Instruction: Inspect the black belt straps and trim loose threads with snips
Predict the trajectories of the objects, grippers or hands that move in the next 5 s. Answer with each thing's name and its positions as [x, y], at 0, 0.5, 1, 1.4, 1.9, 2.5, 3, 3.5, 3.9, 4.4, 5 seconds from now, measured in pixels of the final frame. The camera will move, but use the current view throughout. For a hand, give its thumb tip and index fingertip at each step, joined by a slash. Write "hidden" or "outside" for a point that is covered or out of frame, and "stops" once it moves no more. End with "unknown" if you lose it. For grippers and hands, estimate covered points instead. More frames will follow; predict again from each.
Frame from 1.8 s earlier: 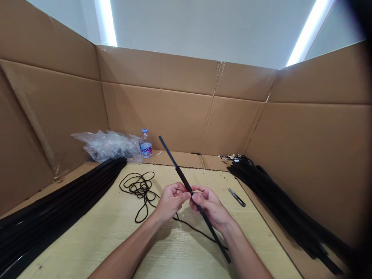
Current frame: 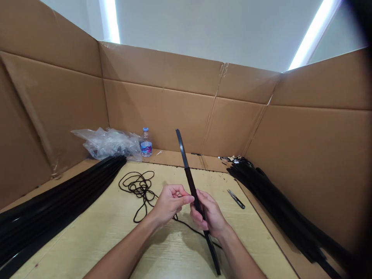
black curved strap: [195, 195] [195, 195] [193, 196] [191, 193] [191, 199] [191, 199] [185, 201] [183, 190] [187, 195] stops
left hand: [194, 197]/[184, 200] [193, 197]/[183, 198] [191, 194]/[183, 197] [189, 189]/[181, 192] [190, 197]/[188, 195] [185, 187]/[178, 193] [183, 195]/[178, 191] [182, 186]/[173, 189] [181, 185]/[172, 190] [183, 188]/[173, 192] [183, 187]/[174, 192]
right hand: [197, 189]/[192, 200] [196, 191]/[192, 200] [195, 190]/[193, 198] [193, 194]/[190, 195] [187, 200]/[189, 198] [193, 192]/[190, 196] [184, 220]/[182, 198] [186, 199]/[183, 192] [189, 192]/[187, 197] [187, 200]/[191, 199] [188, 194]/[188, 195]

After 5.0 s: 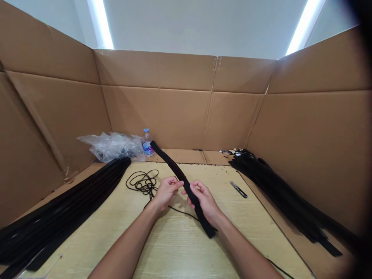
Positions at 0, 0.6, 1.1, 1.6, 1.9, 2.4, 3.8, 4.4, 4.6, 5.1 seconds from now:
right hand: [189, 188]/[190, 188] [190, 188]/[188, 187] [189, 187]/[187, 188] [189, 190]/[190, 188] [183, 199]/[184, 187] [184, 197]/[183, 192] [188, 189]/[189, 186] [187, 190]/[187, 185] [183, 198]/[188, 190] [185, 193]/[186, 188]

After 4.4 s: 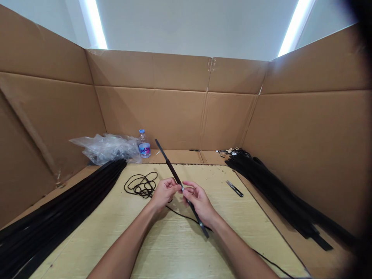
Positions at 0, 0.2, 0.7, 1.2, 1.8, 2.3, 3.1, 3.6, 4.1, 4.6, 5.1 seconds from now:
right hand: [184, 191]/[184, 186] [179, 200]/[184, 191] [181, 195]/[183, 189] [179, 201]/[183, 191] [182, 192]/[184, 188] [179, 200]/[183, 191] [185, 190]/[187, 189] [182, 197]/[188, 191] [181, 196]/[184, 192] [181, 196]/[183, 189] [187, 189]/[188, 188]

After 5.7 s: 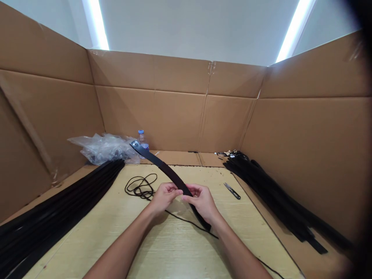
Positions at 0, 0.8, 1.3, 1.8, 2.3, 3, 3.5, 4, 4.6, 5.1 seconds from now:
left hand: [185, 191]/[185, 191] [185, 187]/[182, 195] [185, 186]/[183, 193] [188, 187]/[186, 194] [186, 185]/[180, 191] [186, 191]/[186, 194] [186, 187]/[183, 193] [185, 186]/[179, 192] stops
right hand: [181, 198]/[182, 189] [187, 184]/[187, 195] [187, 183]/[187, 194] [189, 180]/[186, 199] [189, 183]/[185, 195] [187, 188]/[188, 195] [189, 183]/[187, 201] [190, 182]/[185, 198] [185, 193]/[181, 195] [187, 186]/[187, 194]

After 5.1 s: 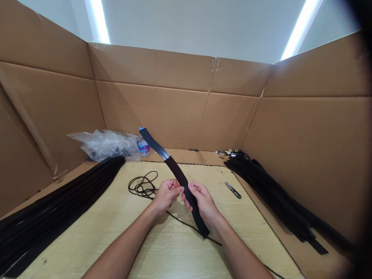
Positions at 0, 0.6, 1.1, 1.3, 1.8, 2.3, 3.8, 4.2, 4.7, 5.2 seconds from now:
right hand: [188, 184]/[188, 192] [182, 199]/[181, 188] [184, 191]/[182, 186] [181, 196]/[182, 191] [178, 205]/[180, 197] [180, 194]/[180, 190] [183, 191]/[186, 189] [180, 197]/[181, 191] [178, 203]/[180, 193] [181, 194]/[180, 187]

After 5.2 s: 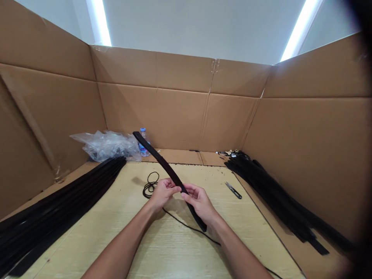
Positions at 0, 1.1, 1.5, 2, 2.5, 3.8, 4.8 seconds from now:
right hand: [181, 194]/[180, 187] [183, 192]/[184, 187] [184, 189]/[183, 191] [180, 200]/[185, 193] [188, 185]/[190, 194] [184, 193]/[189, 192] [184, 192]/[183, 184]

